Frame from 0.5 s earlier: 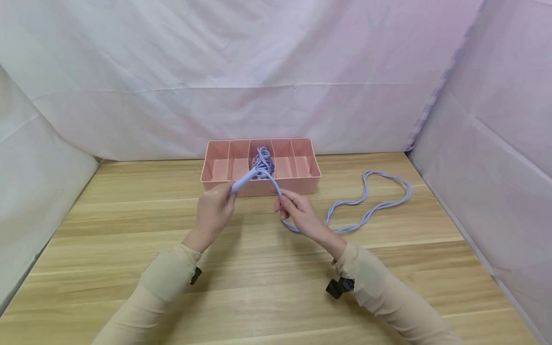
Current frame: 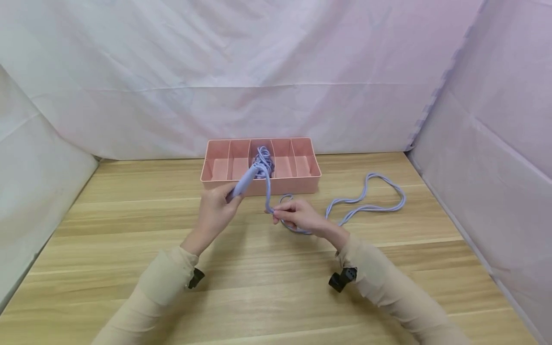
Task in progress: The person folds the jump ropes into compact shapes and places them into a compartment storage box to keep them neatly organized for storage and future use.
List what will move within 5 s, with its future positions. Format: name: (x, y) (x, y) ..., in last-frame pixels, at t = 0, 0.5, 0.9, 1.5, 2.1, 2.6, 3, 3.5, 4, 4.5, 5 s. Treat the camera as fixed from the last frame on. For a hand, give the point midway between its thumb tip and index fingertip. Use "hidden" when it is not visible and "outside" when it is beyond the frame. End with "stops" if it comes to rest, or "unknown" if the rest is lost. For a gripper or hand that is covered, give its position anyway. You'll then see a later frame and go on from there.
light blue jump rope: (248, 179) (271, 203) (279, 220) (257, 202) (251, 186) (233, 180) (232, 180) (252, 197) (270, 222) (271, 223) (260, 216)
left hand: (242, 192) (261, 211) (260, 222) (254, 204) (249, 200) (233, 193) (232, 195) (247, 216) (258, 237) (257, 237) (251, 228)
right hand: (273, 216) (275, 214) (267, 209) (254, 196) (252, 202) (269, 214) (282, 216) (287, 213) (279, 201) (268, 193) (264, 194)

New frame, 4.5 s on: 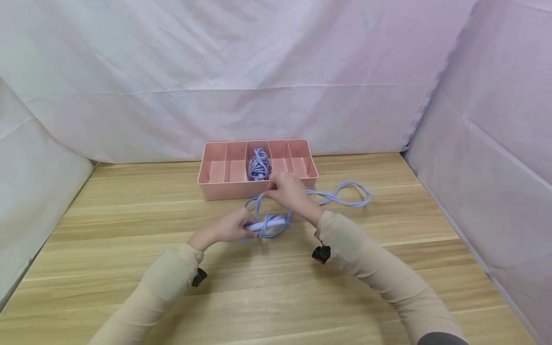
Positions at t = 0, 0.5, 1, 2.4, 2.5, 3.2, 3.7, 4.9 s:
light blue jump rope: (268, 224) (257, 218) (248, 207) (227, 180) (225, 179) (255, 202) (277, 235) (253, 208)
left hand: (254, 238) (248, 230) (244, 219) (229, 196) (228, 193) (250, 223) (263, 250) (249, 224)
right hand: (265, 195) (261, 196) (252, 202) (281, 230) (284, 230) (290, 208) (272, 195) (260, 198)

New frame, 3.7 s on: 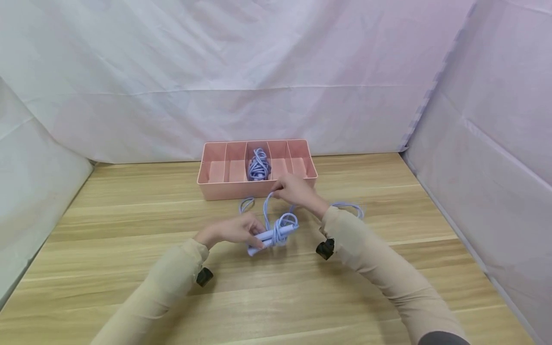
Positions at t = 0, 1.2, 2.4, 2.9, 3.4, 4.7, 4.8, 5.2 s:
light blue jump rope: (277, 235) (252, 208) (247, 193) (244, 188) (247, 188) (281, 243) (280, 243) (270, 237)
left hand: (263, 249) (248, 224) (243, 207) (242, 201) (244, 205) (268, 258) (266, 259) (258, 251)
right hand: (272, 195) (259, 198) (280, 213) (286, 218) (289, 214) (277, 196) (275, 194) (271, 189)

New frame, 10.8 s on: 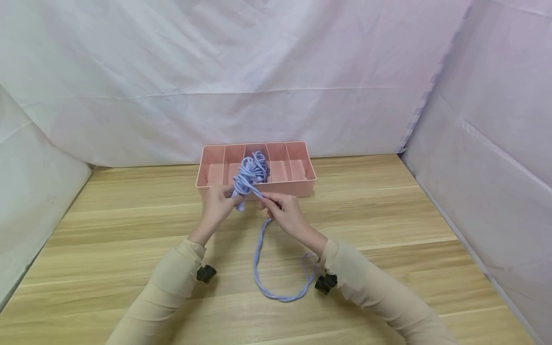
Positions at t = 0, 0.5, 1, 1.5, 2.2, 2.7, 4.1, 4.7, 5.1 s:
light blue jump rope: (246, 179) (239, 177) (237, 176) (239, 180) (266, 218) (271, 235) (257, 205) (247, 185) (245, 183)
left hand: (243, 195) (239, 192) (238, 190) (241, 198) (256, 236) (257, 251) (242, 219) (238, 202) (240, 201)
right hand: (261, 199) (268, 209) (270, 218) (270, 219) (282, 218) (274, 220) (265, 200) (262, 198) (265, 206)

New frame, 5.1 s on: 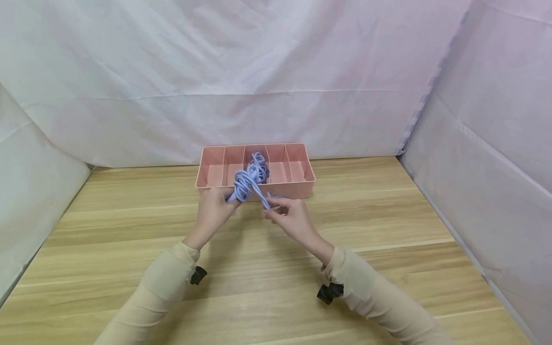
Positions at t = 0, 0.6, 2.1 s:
right hand: (265, 207) (272, 217) (278, 221)

